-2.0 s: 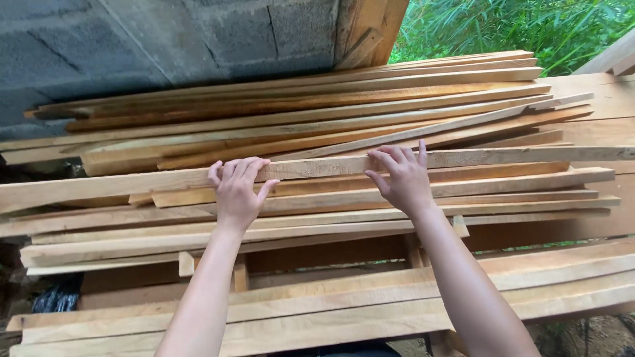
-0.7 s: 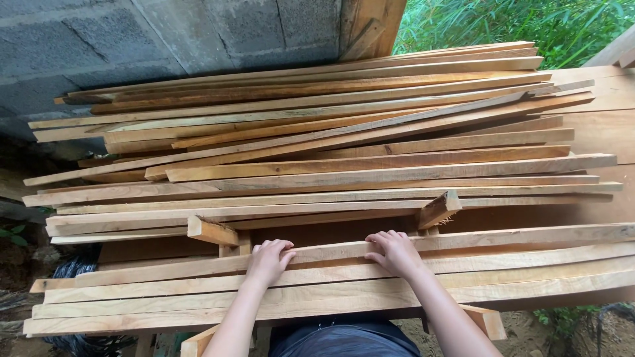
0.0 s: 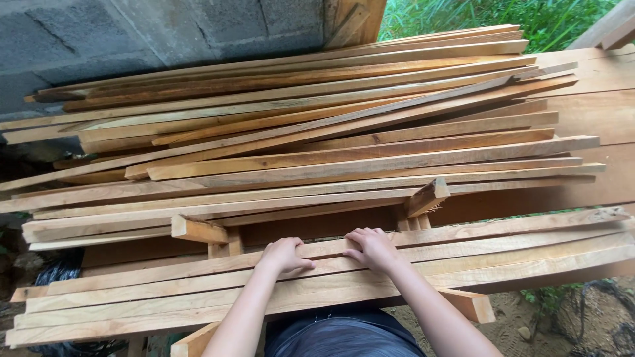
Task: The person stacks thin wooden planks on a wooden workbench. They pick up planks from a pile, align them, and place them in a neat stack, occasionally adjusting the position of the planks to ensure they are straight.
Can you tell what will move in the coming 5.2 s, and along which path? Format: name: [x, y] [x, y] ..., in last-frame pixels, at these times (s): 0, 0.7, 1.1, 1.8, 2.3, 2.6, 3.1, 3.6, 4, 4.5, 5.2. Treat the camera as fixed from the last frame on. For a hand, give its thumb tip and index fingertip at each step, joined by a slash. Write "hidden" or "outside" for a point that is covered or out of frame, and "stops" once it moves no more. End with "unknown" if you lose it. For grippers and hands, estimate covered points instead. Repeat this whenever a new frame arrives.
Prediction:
long pinkish-tan wooden plank: [327, 248] [327, 249] [324, 245] [322, 251] [322, 253] [322, 251] [324, 256] [328, 285] [326, 293] stops
left hand: [315, 268]/[301, 247] [313, 270]/[300, 253] [314, 273]/[299, 254] [314, 272]/[301, 253] [315, 274]/[301, 252] [314, 271]/[302, 246] [308, 265]/[299, 254] [320, 300]/[312, 289] [311, 316]/[300, 270] [299, 317]/[288, 260] [304, 294]/[298, 289]
right hand: [344, 252]/[348, 238] [342, 253]/[349, 238] [335, 252]/[343, 239] [334, 258]/[338, 241] [330, 259]/[337, 243] [330, 259]/[337, 242] [337, 262]/[344, 248] [352, 295]/[351, 275] [349, 315]/[345, 272] [362, 307]/[352, 252] [349, 285]/[354, 265]

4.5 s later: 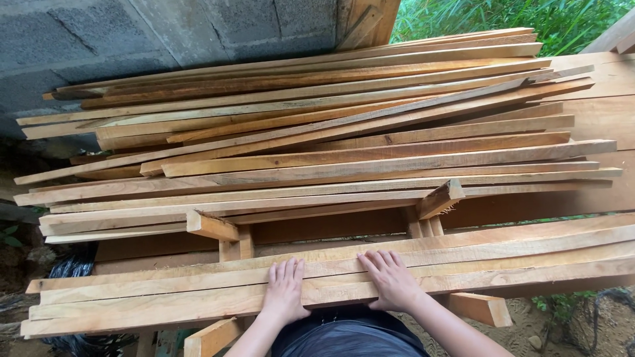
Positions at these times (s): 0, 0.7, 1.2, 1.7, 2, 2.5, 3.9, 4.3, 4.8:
long pinkish-tan wooden plank: [335, 292] [334, 291] [334, 291] [334, 291] [334, 291] [335, 291] [333, 293] [332, 278] [332, 244]
thin narrow wooden slat: [332, 267] [332, 267] [333, 267] [330, 234] [338, 234] [338, 234] [338, 234] hidden hidden
left hand: [307, 315]/[298, 258] [313, 293]/[307, 287] [307, 279]/[296, 263] [301, 242]/[300, 235] [305, 263]/[300, 259] [308, 299]/[293, 279] [310, 319]/[299, 291] [291, 299]/[293, 277] [293, 258]/[292, 236]
right hand: [371, 308]/[362, 253] [359, 286]/[364, 266] [367, 272]/[376, 257] [362, 237]/[364, 228] [362, 267]/[370, 250] [364, 295]/[379, 270] [370, 310]/[371, 277] [379, 287]/[376, 266] [375, 250]/[371, 230]

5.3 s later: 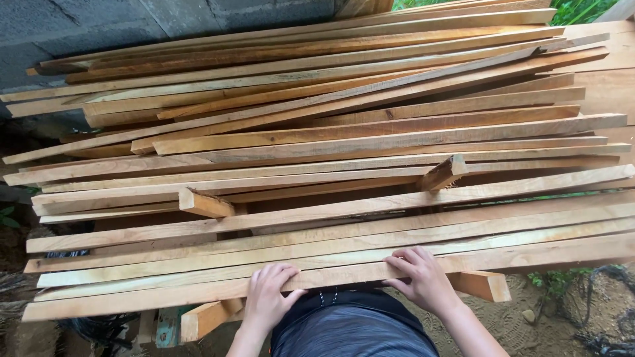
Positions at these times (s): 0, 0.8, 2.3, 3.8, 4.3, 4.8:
left hand: [304, 292]/[295, 268] [299, 290]/[295, 269] [339, 282]/[334, 260] [328, 289]/[333, 269] [326, 289]/[323, 268] [329, 289]/[323, 270]
right hand: [385, 282]/[385, 257] [381, 280]/[379, 259] [343, 244]/[357, 218] [341, 260]/[352, 230] [357, 284]/[356, 270] [348, 286]/[356, 267]

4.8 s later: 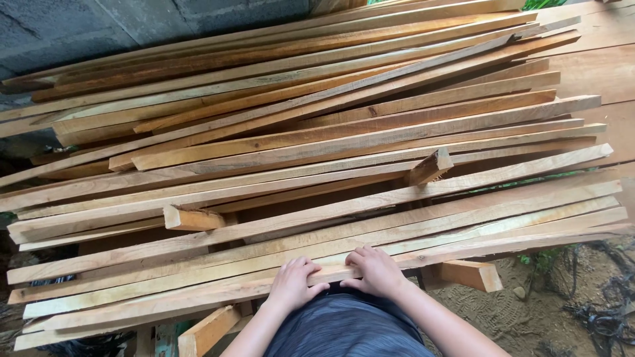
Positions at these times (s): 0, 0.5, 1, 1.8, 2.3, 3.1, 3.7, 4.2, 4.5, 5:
long pinkish-tan wooden plank: [317, 213] [317, 213] [317, 213] [317, 213] [317, 213] [317, 213] [327, 228] [328, 251] [329, 261] [327, 260]
left hand: [325, 289]/[318, 270] [327, 287]/[317, 270] [337, 254]/[322, 230] [334, 240]/[320, 232] [331, 239]/[319, 234] [325, 283]/[321, 268] [300, 243]/[295, 226] [308, 266]/[300, 249] [315, 279]/[302, 256] [315, 278]/[303, 255]
right hand: [343, 284]/[350, 264] [345, 287]/[347, 266] [346, 289]/[345, 265] [347, 282]/[344, 267] [346, 289]/[340, 267] [336, 279]/[338, 258] [353, 233]/[354, 214] [355, 254]/[355, 236] [356, 262]/[357, 245] [349, 265]/[355, 246]

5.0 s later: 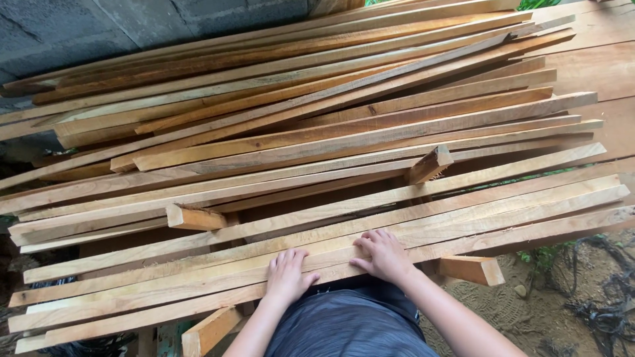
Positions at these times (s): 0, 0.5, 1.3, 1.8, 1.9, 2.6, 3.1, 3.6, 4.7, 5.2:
left hand: [317, 276]/[305, 254] [315, 277]/[305, 254] [316, 271]/[309, 255] [320, 270]/[310, 254] [323, 273]/[311, 251] [328, 287]/[318, 250] [325, 287]/[318, 252] [328, 286]/[319, 250] [330, 281]/[318, 249] [328, 277]/[316, 252]
right hand: [351, 263]/[356, 244] [355, 262]/[357, 248] [350, 261]/[351, 242] [349, 257]/[350, 242] [349, 255]/[352, 243] [345, 264]/[359, 244] [341, 254]/[351, 230] [337, 235]/[348, 217] [318, 237]/[346, 230] [328, 231]/[342, 228]

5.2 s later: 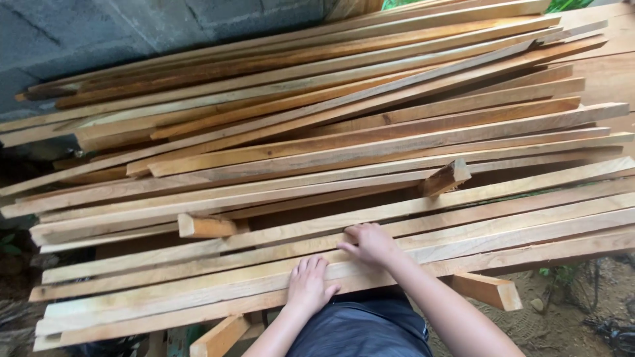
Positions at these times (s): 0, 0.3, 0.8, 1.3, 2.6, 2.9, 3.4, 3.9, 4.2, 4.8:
pale yellowish wooden plank: [337, 221] [337, 221] [334, 225] [336, 247] [340, 253] [339, 252] [333, 254] stops
left hand: [337, 288]/[325, 262] [337, 283]/[326, 258] [319, 238]/[309, 221] [321, 261]/[309, 246] [325, 272]/[312, 248] [325, 269]/[312, 246] [329, 298]/[310, 246] [329, 297]/[309, 245] [332, 302]/[313, 246] [326, 296]/[309, 248]
right hand: [338, 242]/[352, 238] [339, 245]/[350, 238] [348, 230]/[354, 220] [362, 253]/[367, 235] [354, 261]/[362, 244] [352, 258]/[356, 241] [347, 254]/[356, 227] [327, 246]/[360, 239] [325, 254]/[357, 240] [325, 255]/[346, 236]

